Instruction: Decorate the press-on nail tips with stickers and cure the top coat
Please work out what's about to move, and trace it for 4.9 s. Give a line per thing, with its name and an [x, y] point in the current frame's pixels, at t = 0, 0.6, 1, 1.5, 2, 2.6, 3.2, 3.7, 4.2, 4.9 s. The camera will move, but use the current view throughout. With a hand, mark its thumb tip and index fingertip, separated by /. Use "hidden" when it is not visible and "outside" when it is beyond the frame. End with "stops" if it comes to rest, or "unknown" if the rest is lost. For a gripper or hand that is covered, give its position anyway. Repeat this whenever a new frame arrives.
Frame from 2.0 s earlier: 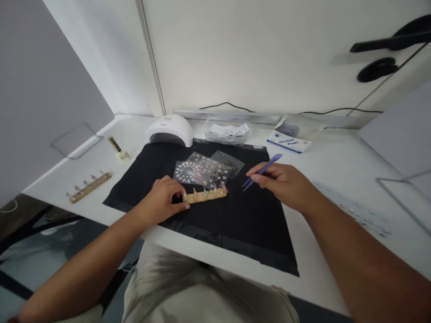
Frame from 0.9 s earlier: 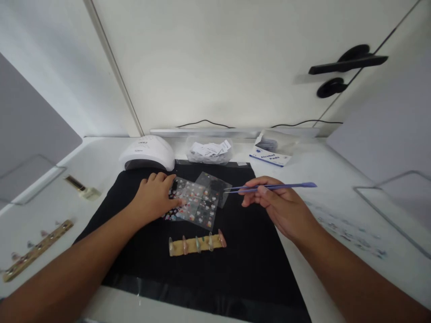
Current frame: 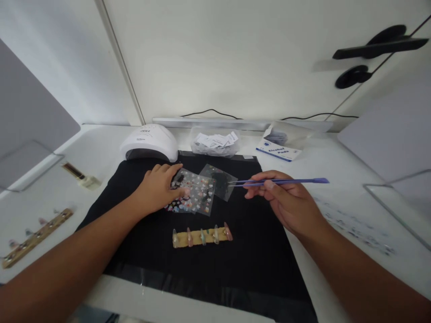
purple tweezers: [277, 182] [278, 184] [281, 183] [291, 181] [320, 179] [337, 183] [351, 202] hidden [274, 272] [273, 257]
nearly empty clear sticker sheet: [219, 181] [219, 181] [219, 181] [219, 181] [236, 185] [241, 174] [193, 189] [173, 239] [185, 231] [191, 236]
white petal sticker sheet: [177, 202] [180, 205] [180, 206] [179, 205] hidden hidden hidden hidden [166, 190] [166, 190]
left hand: [184, 187]/[182, 165] [185, 192]/[194, 179] [190, 200]/[195, 180] [183, 188]/[194, 173] [230, 185]/[223, 172] [238, 180]/[240, 165] [189, 182]/[201, 158] [178, 216]/[178, 189] [181, 228]/[188, 211] [184, 225]/[188, 211]
right hand: [261, 179]/[253, 178] [261, 180]/[252, 180] [268, 177]/[258, 179] [272, 174]/[262, 174] [300, 167]/[288, 165] [322, 170]/[303, 166] [321, 190]/[310, 179] [308, 294]/[263, 268] [268, 288]/[236, 258] [276, 263]/[239, 245]

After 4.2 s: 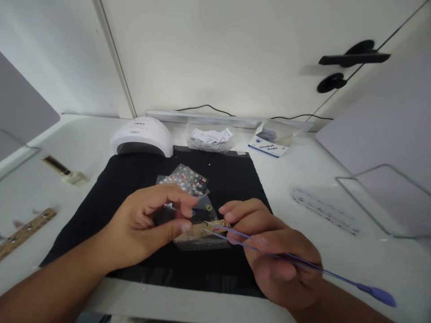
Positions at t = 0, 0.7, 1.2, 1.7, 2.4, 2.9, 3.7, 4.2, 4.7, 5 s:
purple tweezers: [290, 257] [291, 243] [292, 239] [284, 263] [280, 250] [279, 247] [275, 250] [273, 247] stops
nearly empty clear sticker sheet: [197, 224] [201, 229] [200, 229] [200, 232] [208, 236] [209, 236] [211, 244] [209, 248] [208, 252] [207, 254]
left hand: [188, 222]/[197, 204] [189, 219]/[195, 205] [187, 219]/[193, 206] [194, 230]/[203, 217] [197, 230]/[205, 230] [196, 233]/[203, 236] [195, 239]/[210, 232] [199, 244]/[207, 238] [201, 245]/[206, 243] [201, 245]/[209, 240]
right hand: [283, 272]/[253, 248] [292, 249]/[256, 235] [290, 241]/[256, 231] [285, 284]/[244, 257] [283, 258]/[248, 245] [276, 251]/[245, 246] [277, 259]/[244, 247] [275, 254]/[245, 249] [268, 253]/[236, 243] [268, 248]/[238, 244]

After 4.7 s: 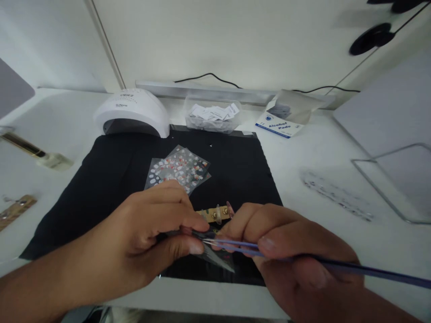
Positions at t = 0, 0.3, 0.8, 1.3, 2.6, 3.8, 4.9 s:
purple tweezers: [317, 261] [317, 258] [313, 259] [301, 247] [233, 221] [224, 220] [238, 205]
nearly empty clear sticker sheet: [212, 249] [211, 251] [197, 264] [165, 173] [174, 172] stops
left hand: [203, 242]/[210, 239] [203, 242]/[213, 234] [197, 234]/[210, 233] [157, 151]/[159, 147] [171, 225]/[171, 214] [169, 226]/[173, 214] [164, 223]/[173, 232]
right hand: [307, 264]/[259, 252] [303, 254]/[262, 252] [308, 251]/[270, 255] [258, 233]/[250, 233] [211, 225]/[203, 217] [208, 223]/[199, 215] [224, 197]/[221, 199]

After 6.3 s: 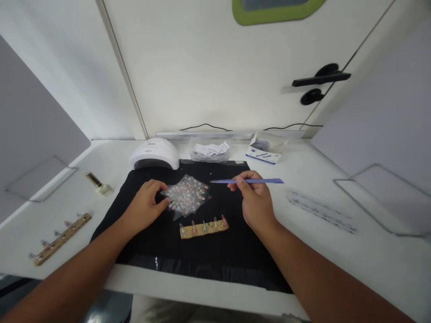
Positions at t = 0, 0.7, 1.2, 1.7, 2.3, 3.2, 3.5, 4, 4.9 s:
purple tweezers: [247, 181] [245, 185] [243, 187] [245, 187] [244, 189] [245, 213] [235, 217] [233, 221] [235, 221]
nearly empty clear sticker sheet: [183, 196] [187, 198] [187, 198] [189, 197] [189, 195] [205, 220] [200, 228] [195, 229] [201, 241]
left hand: [168, 196]/[168, 191] [179, 206]/[180, 178] [177, 197]/[178, 174] [178, 191]/[179, 170] [176, 192]/[182, 192] [184, 216]/[188, 197] [186, 215]/[193, 196] [188, 220]/[194, 211] [194, 227]/[199, 220]
right hand: [235, 176]/[238, 179] [234, 179]/[236, 184] [232, 182]/[235, 186] [232, 182]/[236, 187] [238, 184]/[237, 187] [235, 216]/[228, 210] [226, 226]/[217, 218] [226, 231]/[214, 218] [234, 230]/[224, 219]

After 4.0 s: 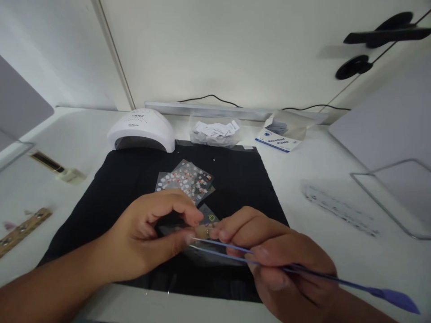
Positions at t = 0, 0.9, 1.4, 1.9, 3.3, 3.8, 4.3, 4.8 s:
purple tweezers: [296, 270] [297, 268] [288, 267] [282, 270] [283, 262] [281, 261] [283, 253] [287, 254]
nearly empty clear sticker sheet: [199, 238] [205, 249] [205, 252] [204, 254] [208, 255] [207, 256] [197, 258] [193, 272]
left hand: [192, 232]/[204, 224] [200, 243]/[209, 235] [201, 240]/[209, 243] [200, 243]/[213, 233] [201, 249]/[218, 247] [202, 249]/[215, 248] [200, 245]/[209, 240] [194, 244]/[200, 249]
right hand: [271, 278]/[256, 260] [288, 278]/[275, 263] [285, 279]/[273, 261] [290, 294]/[276, 272] [281, 276]/[267, 283] [288, 278]/[273, 284] [278, 262]/[268, 255] [280, 255]/[268, 248]

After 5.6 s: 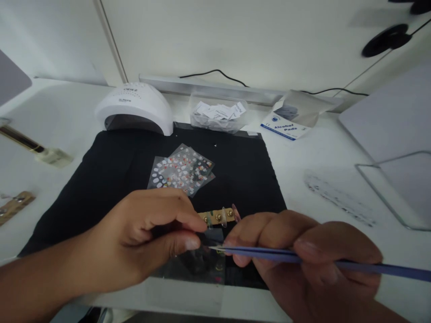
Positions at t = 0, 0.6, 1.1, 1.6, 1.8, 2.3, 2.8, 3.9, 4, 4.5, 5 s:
purple tweezers: [320, 261] [342, 263] [326, 255] [317, 254] [311, 253] [302, 251] [295, 244] [257, 224] [255, 224] [247, 221] [246, 219]
nearly empty clear sticker sheet: [192, 269] [163, 179] [151, 173] stops
left hand: [198, 235]/[208, 239] [171, 183]/[178, 170] [198, 229]/[196, 234] [180, 222]/[187, 240] [178, 224]/[188, 242] [175, 231]/[184, 245] [169, 216]/[180, 223] [180, 228]/[177, 218] stops
right hand: [324, 261]/[314, 255] [306, 247]/[298, 246] [299, 243]/[287, 240] [289, 246]/[271, 237] [279, 245]/[262, 240] [270, 244]/[253, 240] [258, 232]/[242, 232] [223, 222]/[208, 216] [223, 221]/[208, 217] [223, 221]/[208, 216] [221, 216]/[208, 214]

